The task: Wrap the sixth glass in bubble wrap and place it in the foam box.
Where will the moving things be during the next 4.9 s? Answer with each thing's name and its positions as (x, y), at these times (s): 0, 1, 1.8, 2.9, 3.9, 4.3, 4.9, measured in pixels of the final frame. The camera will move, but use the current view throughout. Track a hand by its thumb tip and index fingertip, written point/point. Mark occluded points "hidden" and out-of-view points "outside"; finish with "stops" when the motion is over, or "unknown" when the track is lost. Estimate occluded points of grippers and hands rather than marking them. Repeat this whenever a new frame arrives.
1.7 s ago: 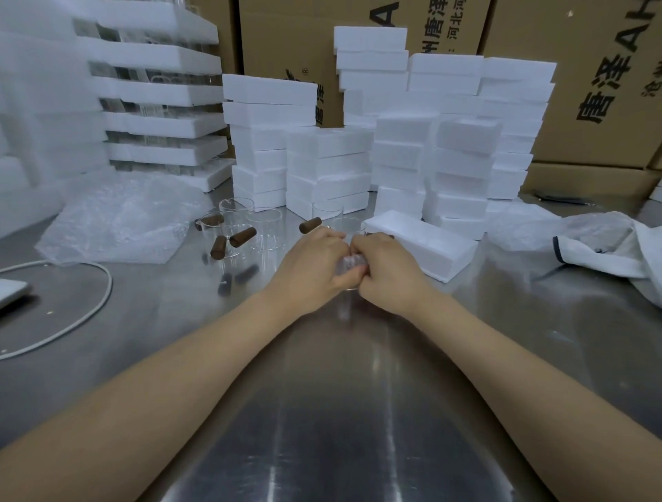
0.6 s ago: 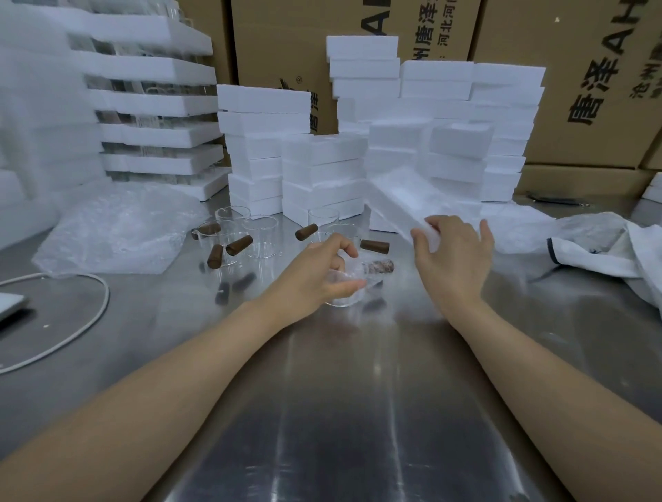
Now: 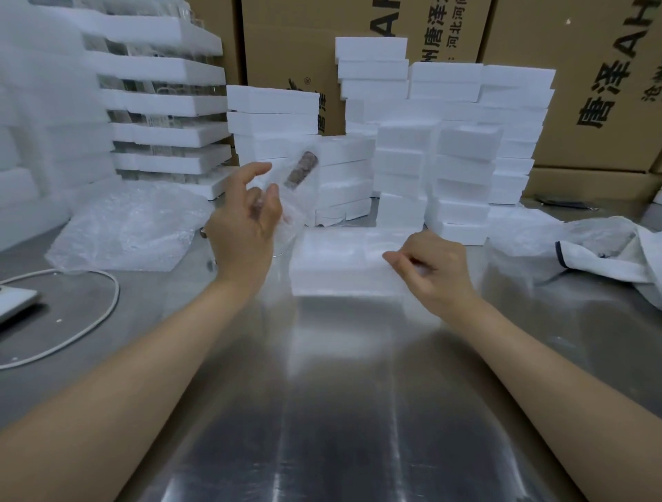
bubble-wrapped glass with wooden handle: (281, 202) (346, 261) (354, 252) stops
white foam box base: (350, 263) (352, 295) (361, 284) (371, 279) (367, 267) (365, 279) (361, 290)
white foam box lid: (469, 142) (469, 142) (469, 142) (469, 142) (438, 167) (398, 207) (374, 219)
left hand: (270, 180)/(268, 168) (358, 271)/(341, 251) (294, 218)/(314, 239) (348, 280)/(333, 226) (347, 269)/(333, 237) (339, 257)/(325, 228) (332, 230)/(315, 196)
right hand: (389, 245)/(401, 268) (393, 259)/(384, 242) (405, 269)/(387, 245) (464, 235)/(489, 205) (466, 168)/(454, 176) (439, 216)/(445, 215) (426, 220)/(419, 205)

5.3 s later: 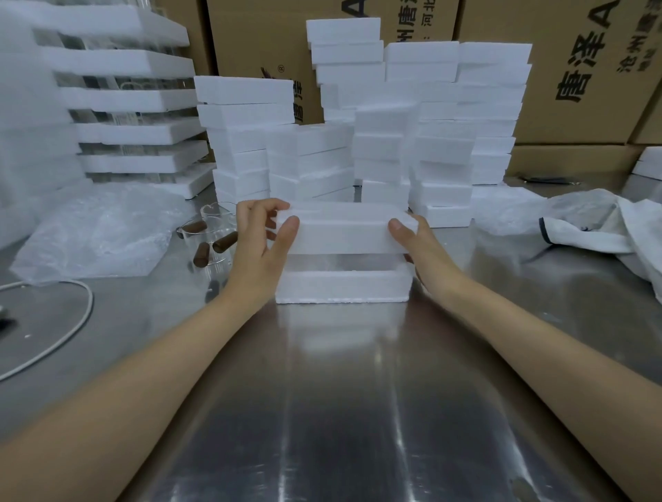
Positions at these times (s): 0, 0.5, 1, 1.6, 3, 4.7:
white foam box base: (343, 284) (339, 289) (337, 289) (337, 289) (344, 279) (304, 100)
white foam box lid: (344, 229) (338, 234) (340, 240) (343, 245) (346, 239) (297, 69)
left hand: (294, 218)/(292, 207) (292, 220)/(283, 212) (295, 224)/(298, 210) (295, 218)/(302, 217) (317, 266)/(292, 203) (270, 56)/(264, 84)
right hand: (388, 219)/(388, 208) (366, 270)/(385, 200) (376, 261)/(381, 227) (373, 282)/(382, 227) (380, 270)/(387, 216) (368, 262)/(401, 188)

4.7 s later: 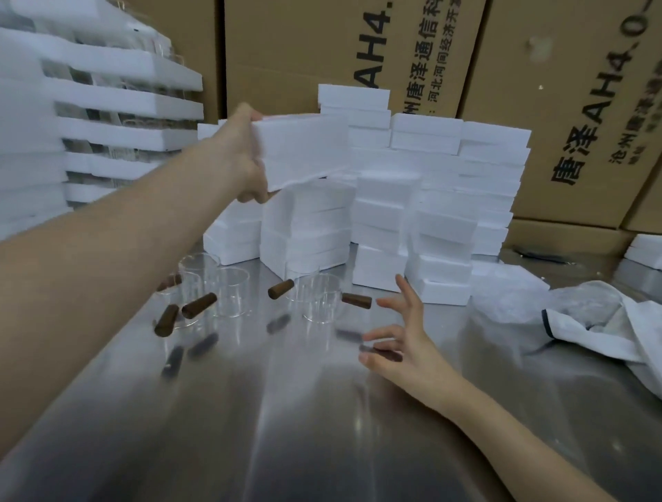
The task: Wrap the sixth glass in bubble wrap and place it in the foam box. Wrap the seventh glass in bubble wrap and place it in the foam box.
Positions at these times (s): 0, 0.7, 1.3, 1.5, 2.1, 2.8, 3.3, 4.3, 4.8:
white foam box base: (305, 166) (315, 176) (305, 177) stops
white foam box lid: (302, 135) (314, 151) (305, 152) stops
clear glass with wooden handle: (324, 298) (324, 298) (324, 298) (324, 298) (324, 298) (326, 305) (347, 305) (341, 293) (340, 288)
left hand: (275, 122)/(266, 146) (273, 180)/(252, 156) (321, 342)/(311, 373) (317, 341)/(300, 368) (295, 322)/(295, 310) (306, 318)/(300, 335) (323, 306)/(328, 317) (338, 342)/(339, 325) (341, 339)/(347, 324)
right hand: (356, 351)/(399, 272) (359, 353)/(371, 287) (363, 361)/(343, 340) (367, 364)/(351, 345) (370, 350)/(351, 305) (358, 332)/(333, 320) (341, 322)/(324, 311) (336, 334)/(350, 329) (338, 327)/(341, 323)

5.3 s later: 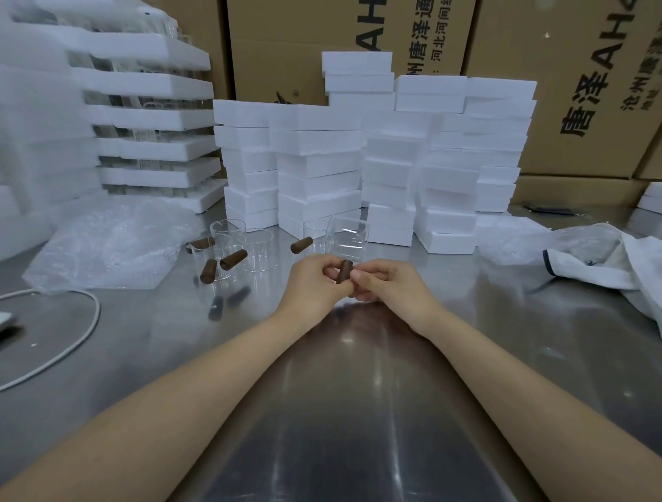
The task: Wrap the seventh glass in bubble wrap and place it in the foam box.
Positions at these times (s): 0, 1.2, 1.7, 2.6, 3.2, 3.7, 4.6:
clear glass with wooden handle: (346, 239) (369, 245) (368, 244) (368, 242) (359, 242) (354, 240) (364, 257)
left hand: (356, 277)/(356, 268) (366, 278)/(352, 269) (365, 279)/(350, 274) (370, 279)/(347, 277) (364, 273)/(349, 272) (354, 268)/(349, 276) (343, 238)/(356, 250)
right hand: (352, 273)/(347, 272) (351, 271)/(335, 280) (345, 268)/(337, 285) (353, 266)/(341, 272) (353, 267)/(355, 250) (382, 237)/(363, 245) (365, 251)/(366, 245)

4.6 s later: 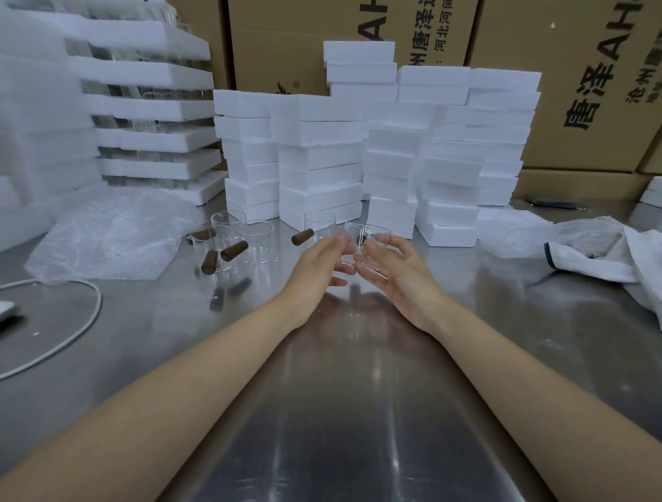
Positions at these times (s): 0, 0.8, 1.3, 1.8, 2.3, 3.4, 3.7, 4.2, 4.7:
clear glass with wooden handle: (365, 248) (362, 249) (362, 246) (358, 241) (363, 242) (364, 261) (378, 251) (407, 241) (410, 239)
clear bubble wrap pouch: (114, 236) (114, 236) (114, 236) (114, 236) (114, 236) (168, 142) (301, 237) (301, 240) (323, 252)
left hand: (344, 230)/(357, 241) (341, 229)/(356, 241) (361, 261)/(351, 223) (328, 260)/(357, 210) (341, 257)/(355, 220) (215, 171)/(216, 182) (332, 266)/(325, 269) (301, 264)/(309, 267) (293, 263)/(309, 273)
right hand: (366, 242)/(368, 236) (374, 237)/(368, 238) (376, 241)/(369, 224) (362, 264)/(373, 224) (368, 246)/(380, 226) (373, 241)/(370, 254) (390, 234)/(385, 251) (420, 240)/(401, 244) (417, 242)/(410, 247)

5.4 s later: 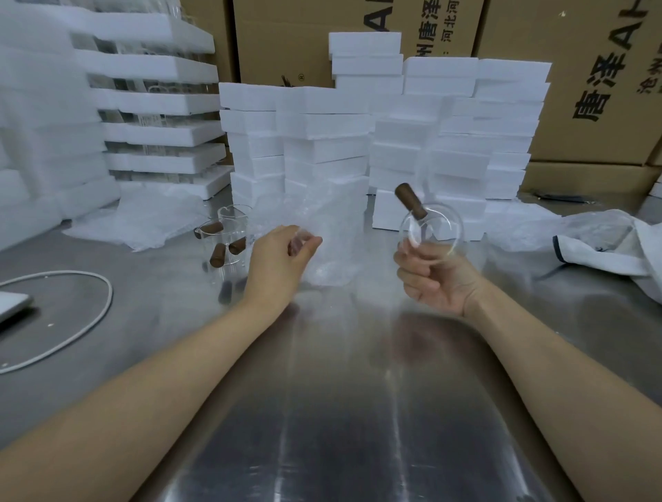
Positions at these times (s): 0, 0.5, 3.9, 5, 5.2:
clear glass with wooden handle: (431, 232) (373, 256) (349, 252) (357, 274) (355, 274)
clear bubble wrap pouch: (310, 232) (316, 243) (334, 244) stops
left hand: (318, 239)/(311, 246) (334, 240)/(340, 242) (328, 239)/(326, 222) (341, 243)/(341, 263) (333, 244)/(346, 262)
right hand: (407, 244)/(410, 253) (374, 263)/(372, 270) (354, 239)/(342, 251) (385, 248)/(380, 241) (372, 241)/(367, 252)

